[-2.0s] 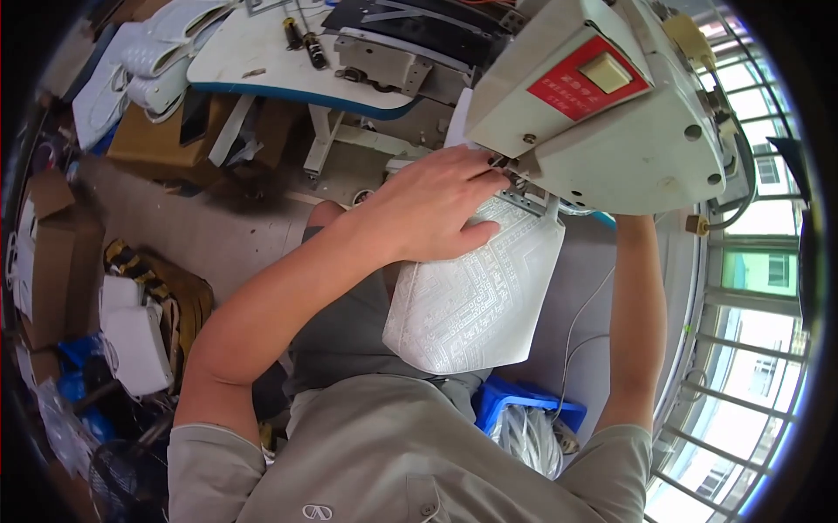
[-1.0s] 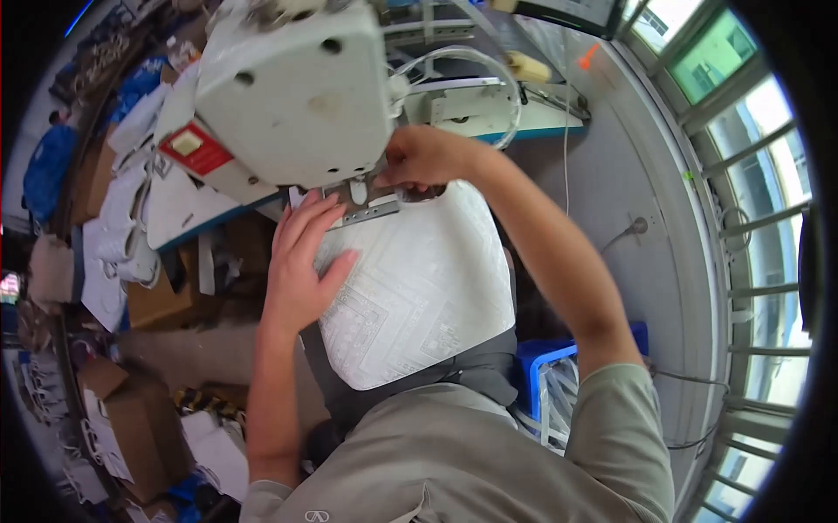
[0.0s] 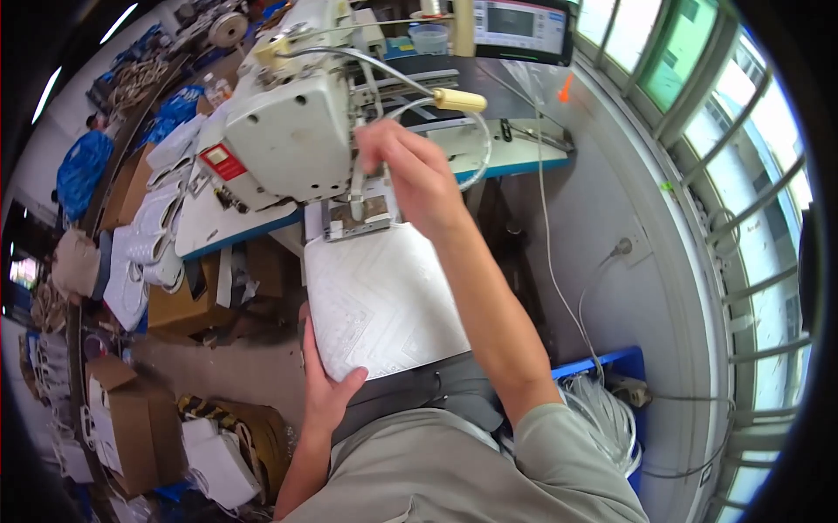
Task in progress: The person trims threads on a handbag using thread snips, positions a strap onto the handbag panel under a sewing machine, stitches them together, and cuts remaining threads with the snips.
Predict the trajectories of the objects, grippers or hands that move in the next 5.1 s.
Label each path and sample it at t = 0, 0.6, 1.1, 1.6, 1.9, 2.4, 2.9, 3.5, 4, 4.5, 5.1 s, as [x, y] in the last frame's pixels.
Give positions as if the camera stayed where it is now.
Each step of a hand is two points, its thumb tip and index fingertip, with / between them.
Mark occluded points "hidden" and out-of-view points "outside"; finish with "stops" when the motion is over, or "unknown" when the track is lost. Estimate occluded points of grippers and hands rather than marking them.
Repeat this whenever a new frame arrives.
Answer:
white embossed handbag: [386, 301] [423, 330] [422, 326] [418, 316] [409, 317] [408, 318] [409, 320] [311, 355] [252, 373] [264, 403] [263, 388]
black thread snips: [505, 129] [505, 129] [505, 129] [494, 132] [486, 146] [412, 219] [390, 223] [372, 300] [279, 434] [300, 491] [294, 475]
left hand: [361, 371]/[315, 316] [376, 405]/[338, 336] [371, 396]/[346, 336] [378, 391]/[350, 333] [377, 389]/[349, 331] [374, 387]/[352, 331] [375, 390]/[351, 332] [275, 413]/[272, 378] [227, 373]/[236, 352] [240, 336]/[255, 312] [233, 323]/[250, 299]
right hand: [387, 141]/[363, 154] [450, 261]/[456, 253] [492, 139]/[502, 132] [504, 143]/[509, 141] [507, 154]/[510, 149] [446, 225]/[451, 229] [411, 239]/[431, 232] [399, 299]/[390, 287] [327, 420]/[289, 420] [310, 473]/[281, 479] [317, 472]/[278, 467]

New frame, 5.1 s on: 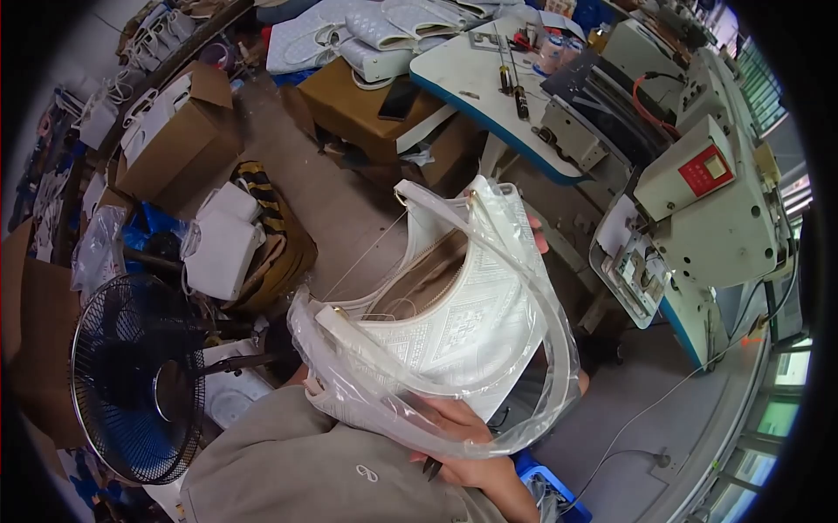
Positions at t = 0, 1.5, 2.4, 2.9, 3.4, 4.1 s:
white embossed handbag: [445, 320] [437, 325] [233, 209] [218, 242] stops
black thread snips: [431, 467] [414, 448] [572, 360] [722, 306] [720, 268] [700, 304]
left hand: [461, 213]/[502, 216] [403, 236]/[427, 235] [202, 272]/[218, 264] [321, 245]/[322, 244] [417, 247]/[419, 243] [461, 277]/[464, 273]
right hand: [414, 447]/[389, 422] [399, 437]/[386, 411] [566, 349]/[554, 338] [729, 291]/[715, 285] [727, 257]/[713, 257] [692, 315]/[701, 302]

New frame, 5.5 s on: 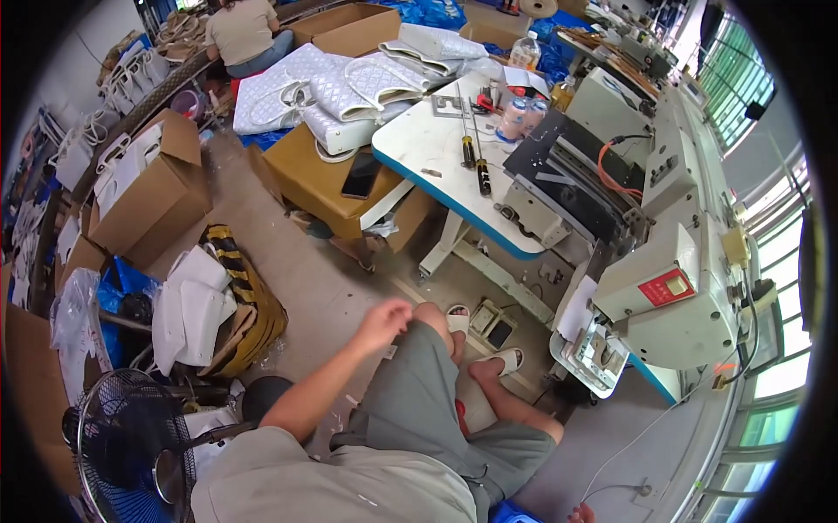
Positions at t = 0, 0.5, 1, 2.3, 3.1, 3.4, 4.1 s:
grey patterned handbag with white trim: [338, 128] [338, 128] [357, 83] [441, 444] [415, 410] [414, 407] [412, 414]
left hand: [407, 312]/[408, 307] [370, 114]/[384, 93] [301, 55]/[308, 48] [443, 387]/[460, 394] [401, 323]/[413, 330] [396, 321]/[410, 329] [385, 338]/[401, 344]
right hand: [575, 519]/[582, 506] [553, 508]/[558, 501] [512, 454]/[517, 442] [545, 459]/[538, 453] [491, 463]/[499, 470] [485, 462]/[498, 469] [478, 468]/[490, 471]

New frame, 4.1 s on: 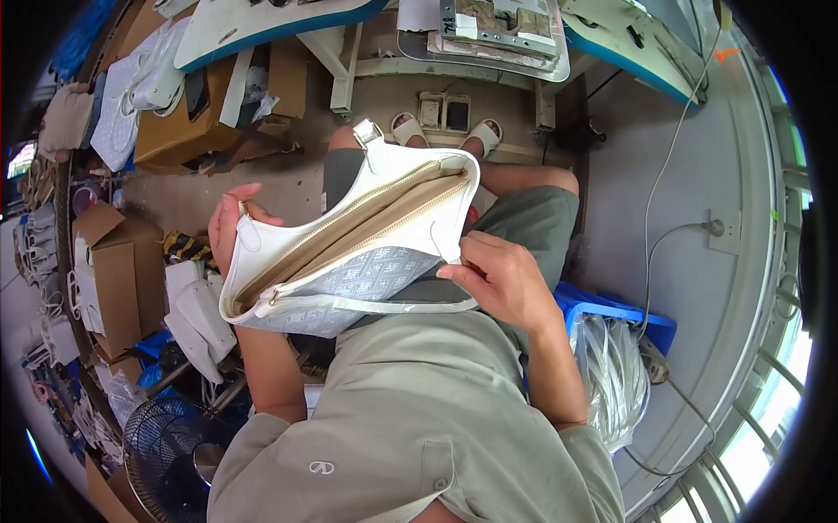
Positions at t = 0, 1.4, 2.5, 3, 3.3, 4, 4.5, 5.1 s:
black thread snips: [634, 34] [634, 34] [634, 34] [634, 34] [634, 34] [634, 34] [638, 34] [512, 159]
grey patterned handbag with white trim: [351, 248] [347, 234] [303, 217] [310, 214] [310, 222] [344, 179] [316, 176] [319, 169]
left hand: [223, 197]/[256, 188] [259, 257]/[272, 224] [324, 305]/[310, 287] [314, 303]/[317, 284] [328, 326]/[309, 288] [327, 292]/[312, 226] [339, 261]/[295, 203] [334, 250]/[297, 195]
right hand: [445, 272]/[471, 268] [412, 307]/[397, 287] [351, 312]/[343, 291] [357, 309]/[345, 289] [366, 300]/[351, 281] [632, 102]/[624, 103] [626, 33]/[634, 32] [531, 180]/[515, 175]

